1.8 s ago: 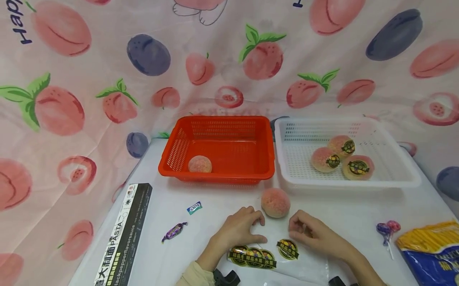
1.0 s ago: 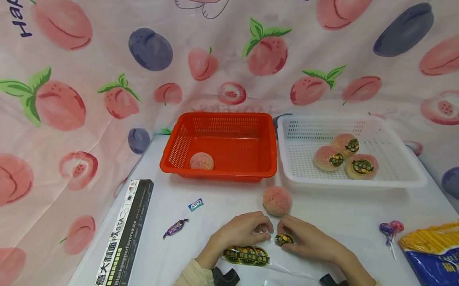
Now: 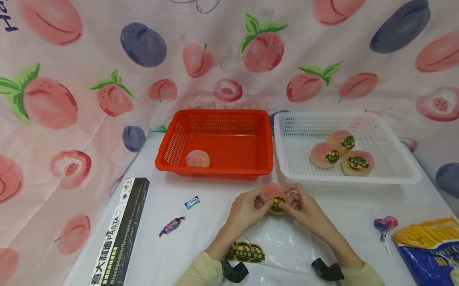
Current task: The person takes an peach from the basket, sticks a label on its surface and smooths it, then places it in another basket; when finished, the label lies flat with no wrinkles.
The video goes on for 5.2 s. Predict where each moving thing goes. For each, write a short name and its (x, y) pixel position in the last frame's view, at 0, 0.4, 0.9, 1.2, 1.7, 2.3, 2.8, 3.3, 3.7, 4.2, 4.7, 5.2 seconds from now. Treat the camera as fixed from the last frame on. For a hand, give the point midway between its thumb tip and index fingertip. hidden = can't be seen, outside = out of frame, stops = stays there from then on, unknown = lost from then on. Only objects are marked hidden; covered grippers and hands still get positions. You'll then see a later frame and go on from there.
pink peach: (273, 196) (273, 197) (273, 197) (272, 196) (271, 196) (270, 197) (269, 198) (268, 200) (284, 176) (300, 126) (311, 125) (314, 132)
round black and gold sticker: (278, 205) (274, 206) (273, 203) (271, 200) (267, 202) (269, 205) (273, 205) (276, 206) (290, 183) (308, 127) (320, 127) (322, 133)
left hand: (269, 203) (276, 203) (279, 203) (279, 203) (275, 202) (272, 196) (270, 197) (273, 197) (285, 173) (303, 119) (317, 119) (319, 126)
right hand: (283, 199) (279, 196) (282, 199) (282, 194) (281, 194) (279, 194) (318, 182) (364, 175) stops

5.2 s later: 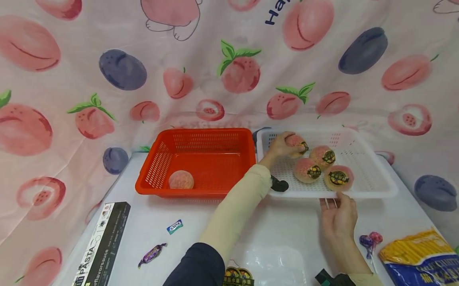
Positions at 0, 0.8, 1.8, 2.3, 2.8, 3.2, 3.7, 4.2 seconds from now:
left hand: (300, 140) (298, 145) (293, 146) (249, 178) (218, 200) (198, 192) (191, 192) (192, 191)
right hand: (342, 187) (343, 187) (341, 187) (348, 195) (346, 187) (300, 174) (246, 167) (212, 157)

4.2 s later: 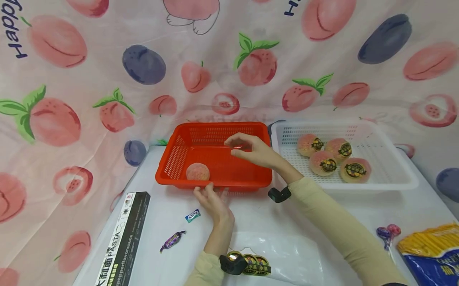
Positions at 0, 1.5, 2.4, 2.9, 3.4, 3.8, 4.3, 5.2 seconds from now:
pink peach: (198, 172) (197, 173) (200, 167) (210, 158) (240, 168) (263, 198) (267, 210) (262, 210)
left hand: (210, 182) (209, 182) (210, 183) (211, 183) (211, 182) (211, 183) (226, 192) (249, 247)
right hand: (230, 149) (198, 166) (199, 163) (213, 153) (248, 163) (276, 192) (276, 203) (288, 239)

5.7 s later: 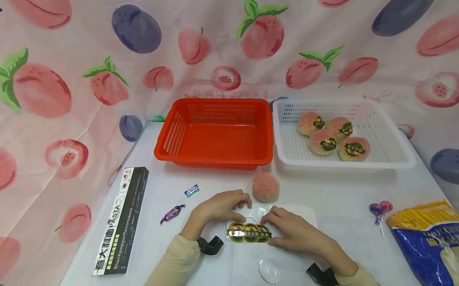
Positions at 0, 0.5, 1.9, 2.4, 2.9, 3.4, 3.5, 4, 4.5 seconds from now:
white glossy sticker sheet: (273, 224) (276, 224) (299, 172) (296, 182) (294, 178) (293, 180) (293, 180) (297, 187) (303, 184)
round black and gold sticker: (237, 232) (243, 231) (266, 186) (265, 187) (266, 179) (272, 178) (271, 178) (270, 179) (269, 186)
left hand: (249, 216) (245, 228) (258, 170) (263, 171) (259, 166) (267, 171) (269, 173) (273, 182) (270, 177)
right hand: (266, 234) (272, 233) (269, 184) (268, 184) (276, 178) (279, 180) (278, 181) (276, 188) (278, 183)

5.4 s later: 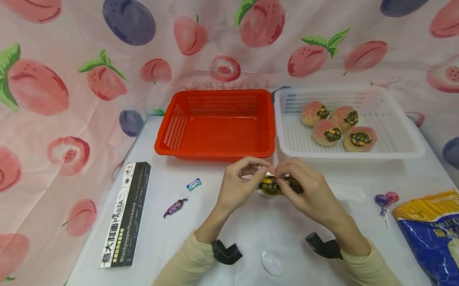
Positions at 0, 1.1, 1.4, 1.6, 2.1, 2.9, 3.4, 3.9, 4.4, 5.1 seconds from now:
white glossy sticker sheet: (298, 186) (288, 185) (288, 185) (287, 184) (284, 178) (280, 189) (266, 200) (267, 201) (272, 202) (272, 202)
round black and gold sticker: (270, 185) (259, 180) (261, 177) (262, 174) (257, 169) (260, 179) (260, 184) (265, 189) stops
left hand: (269, 168) (258, 160) (262, 164) (265, 168) (256, 164) (260, 159) (263, 164) (268, 168) stops
right hand: (278, 180) (274, 183) (277, 182) (278, 182) (281, 180) (267, 186) (267, 190) (271, 196) (274, 197) (276, 193)

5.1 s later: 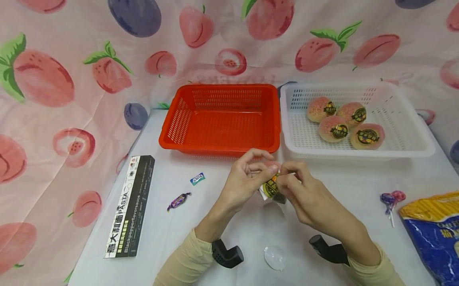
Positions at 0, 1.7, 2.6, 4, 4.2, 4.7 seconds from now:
white glossy sticker sheet: (277, 199) (250, 198) (242, 198) (247, 208) stops
round black and gold sticker: (272, 188) hidden (284, 211) (274, 184) stops
left hand: (275, 165) (255, 197) (277, 204) (276, 177) (277, 177) (274, 170)

